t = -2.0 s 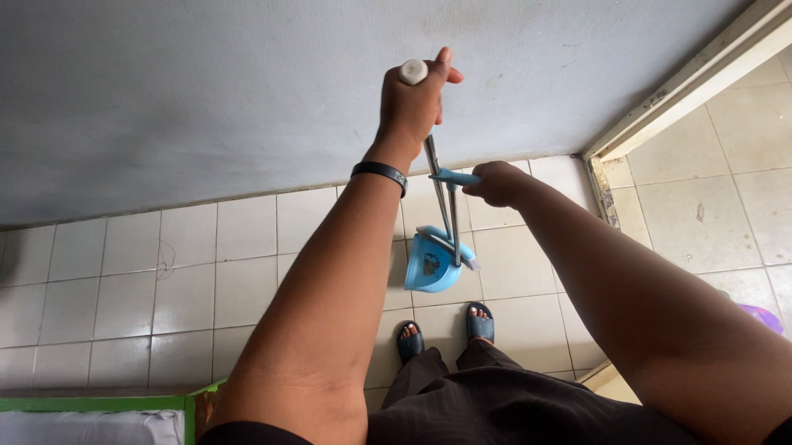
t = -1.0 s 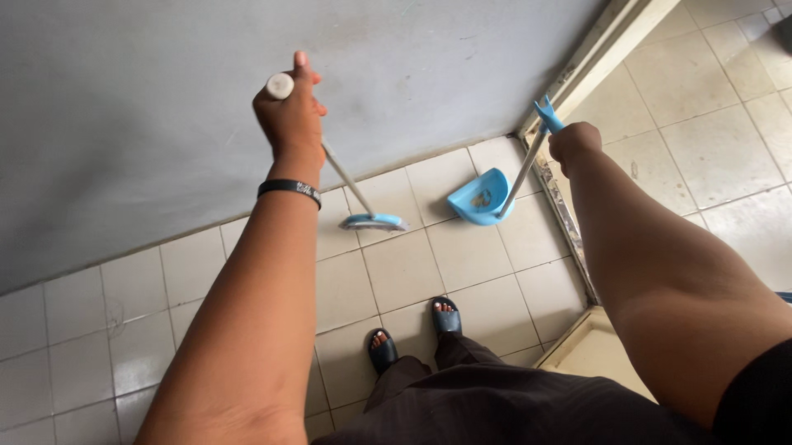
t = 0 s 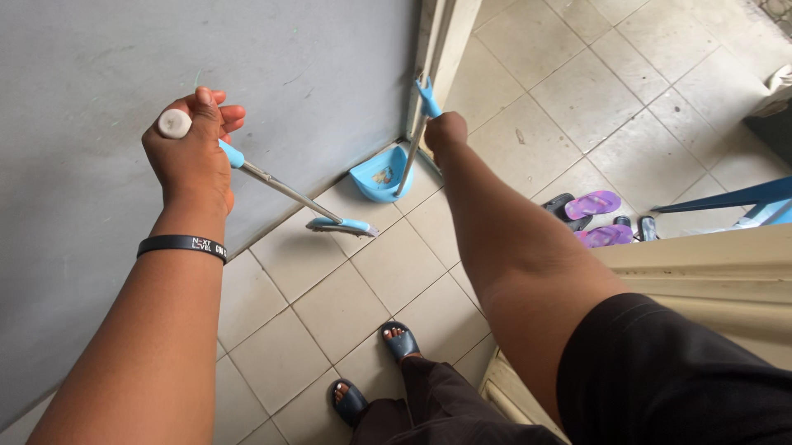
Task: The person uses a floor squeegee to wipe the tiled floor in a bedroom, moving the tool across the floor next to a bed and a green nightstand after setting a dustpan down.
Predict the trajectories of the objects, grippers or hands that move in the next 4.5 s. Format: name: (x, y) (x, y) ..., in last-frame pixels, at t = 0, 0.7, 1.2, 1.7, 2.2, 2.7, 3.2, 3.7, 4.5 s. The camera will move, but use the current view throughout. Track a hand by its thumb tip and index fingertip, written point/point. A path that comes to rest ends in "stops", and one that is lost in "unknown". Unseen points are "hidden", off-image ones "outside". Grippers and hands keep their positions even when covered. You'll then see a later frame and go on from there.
long-handled floor squeegee with blue head: (282, 189) (319, 174) (318, 194) (275, 285) (239, 399) outside outside outside outside
left hand: (206, 87)/(224, 101) (269, 70)/(285, 84) (266, 84)/(273, 92) (133, 202)/(140, 210) (66, 394)/(87, 344) outside outside outside unknown
right hand: (431, 119)/(435, 129) (432, 110)/(435, 105) (388, 83)/(399, 71) (140, 213)/(175, 259) (50, 371)/(124, 393) outside outside unknown

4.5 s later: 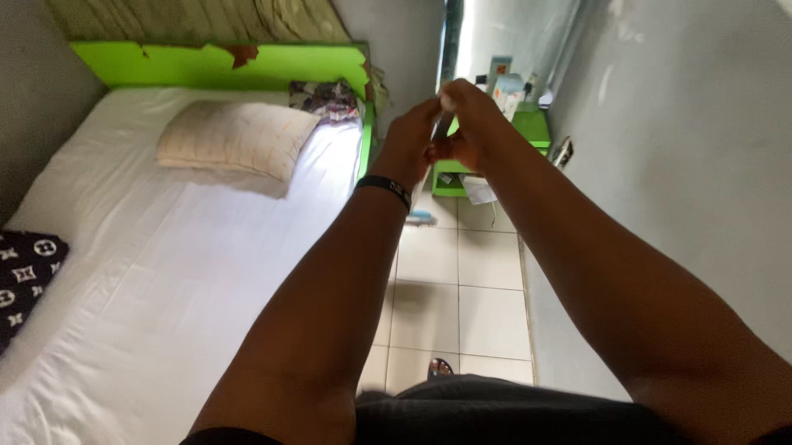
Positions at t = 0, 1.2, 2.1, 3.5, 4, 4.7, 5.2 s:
long-handled floor squeegee with blue head: (421, 183) (419, 91) (442, 101) (448, 84) (447, 84) (448, 89) (461, 99)
left hand: (437, 93)/(451, 94) (417, 83)/(420, 80) (403, 29)/(408, 40) (410, 11)/(411, 19) (410, 8)/(413, 22) (419, 9)/(423, 20) (415, 9)/(420, 22)
right hand: (447, 82)/(440, 92) (423, 95)/(420, 94) (461, 124)/(462, 127) (472, 91)/(473, 98) (465, 94)/(467, 100) (460, 105)/(462, 109) (480, 109)/(479, 108)

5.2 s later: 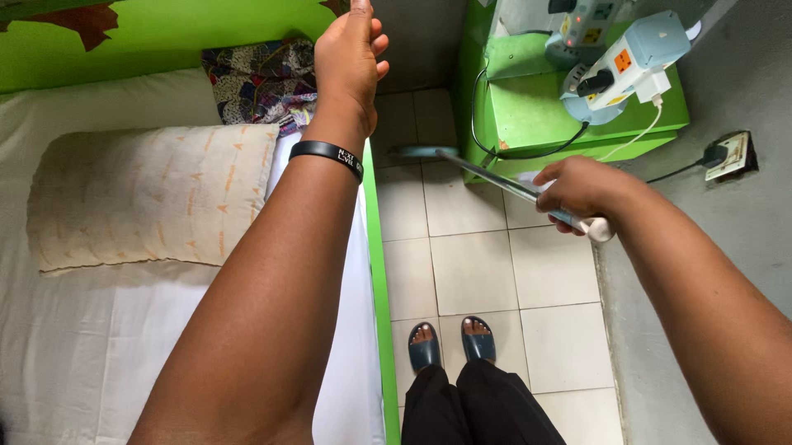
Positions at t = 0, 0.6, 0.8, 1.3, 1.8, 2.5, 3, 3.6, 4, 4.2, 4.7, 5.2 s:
long-handled floor squeegee with blue head: (493, 177) (454, 153) (480, 198) (429, 121) (488, 206) (465, 171) (470, 179) (477, 200) (450, 159) (447, 178) (479, 209) (467, 184)
left hand: outside/(379, 20) outside/(384, 24) outside/(373, 16) outside/(385, 5) outside/(376, 19) outside/(379, 19) outside/(387, 13) outside/(372, 20) outside/(374, 1) outside/(373, 6) outside/(371, 4) outside/(351, 13)
right hand: (539, 209)/(533, 191) (485, 189)/(488, 194) (521, 228)/(523, 230) (449, 166)/(452, 170) (527, 237)/(516, 228) (501, 215)/(497, 206) (510, 224)/(507, 227) (519, 243)/(512, 245) (474, 205)/(473, 202) (475, 229)/(475, 218) (510, 245)/(509, 234) (498, 225)/(499, 227)

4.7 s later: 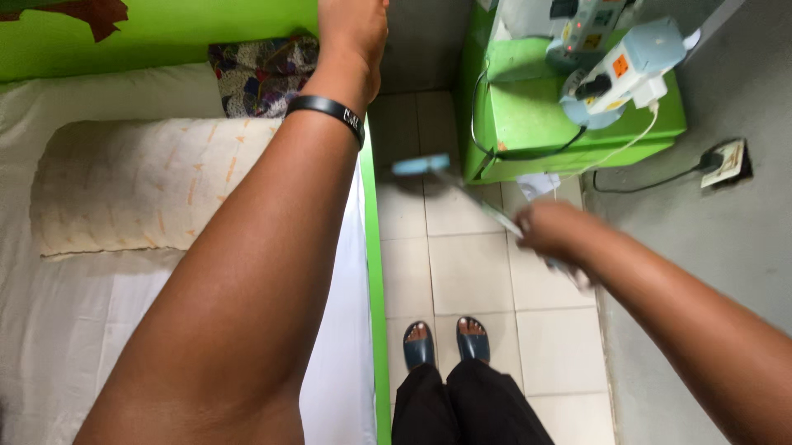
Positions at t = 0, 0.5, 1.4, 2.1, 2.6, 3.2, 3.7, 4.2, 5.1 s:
long-handled floor squeegee with blue head: (485, 206) (473, 181) (435, 209) (460, 190) (493, 225) (437, 235) (482, 246) (486, 261) (510, 258)
left hand: outside outside/(357, 7) (345, 14)/(361, 62) (346, 45)/(361, 90) (316, 60)/(339, 79) (335, 65)/(351, 103) (372, 68)/(383, 81) (322, 82)/(333, 127) (382, 71)/(394, 84)
right hand: (517, 242)/(516, 232) (504, 222)/(505, 224) (476, 256)/(465, 248) (492, 226)/(485, 221) (556, 260)/(542, 245) (480, 282)/(469, 276) (535, 288)/(526, 267) (539, 305)/(527, 288) (550, 287)/(544, 283)

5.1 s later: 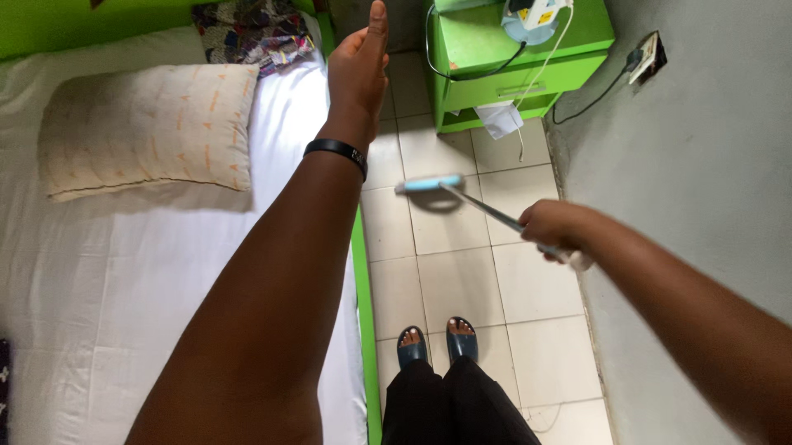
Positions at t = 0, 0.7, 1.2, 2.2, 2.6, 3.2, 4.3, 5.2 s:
long-handled floor squeegee with blue head: (491, 211) (455, 195) (448, 169) (453, 138) (438, 150) (424, 148) (430, 146) (469, 114)
left hand: (377, 14)/(392, 37) (352, 17)/(370, 42) (341, 12)/(356, 34) outside/(366, 12) outside outside outside outside
right hand: (525, 237)/(522, 236) (484, 232)/(480, 235) (472, 198)/(476, 202) (480, 169)/(481, 171) (467, 190)/(464, 190) (453, 182)/(458, 189) (450, 180)/(453, 184) (485, 143)/(489, 146)

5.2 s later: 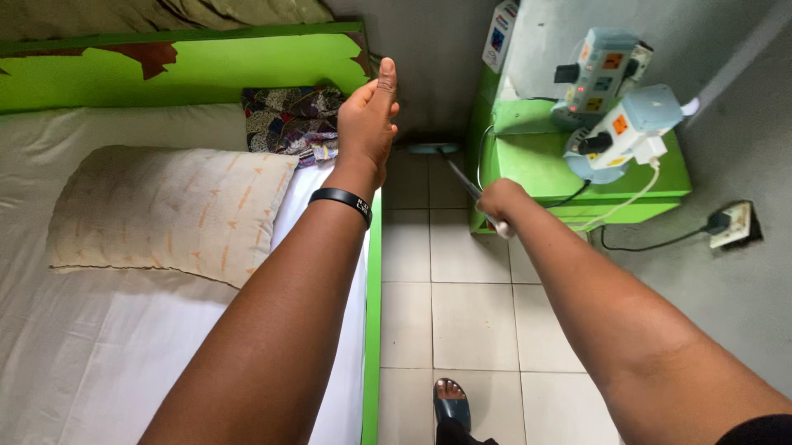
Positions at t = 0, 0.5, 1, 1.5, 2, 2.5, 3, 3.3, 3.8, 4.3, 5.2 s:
long-handled floor squeegee with blue head: (465, 180) (487, 227) (460, 184) (491, 238) (457, 222) (500, 272) (446, 263) (496, 288) (450, 244) (476, 255) (515, 269)
left hand: (385, 66)/(392, 83) (394, 27)/(406, 50) (379, 25)/(392, 41) (368, 38)/(371, 52) (370, 60)/(383, 79) (357, 73)/(364, 85) (358, 78)/(368, 88) (346, 83)/(355, 93) (354, 81)/(368, 97) (361, 72)/(364, 81) (389, 79)/(388, 86)
right hand: (484, 208)/(488, 211) (511, 253)/(511, 251) (486, 219)/(488, 219) (522, 251)/(525, 253) (491, 255)/(486, 259) (541, 283)/(543, 286) (485, 293)/(483, 302) (549, 309)/(541, 302) (475, 276)/(475, 272) (517, 253)/(514, 254) (555, 265)/(564, 276)

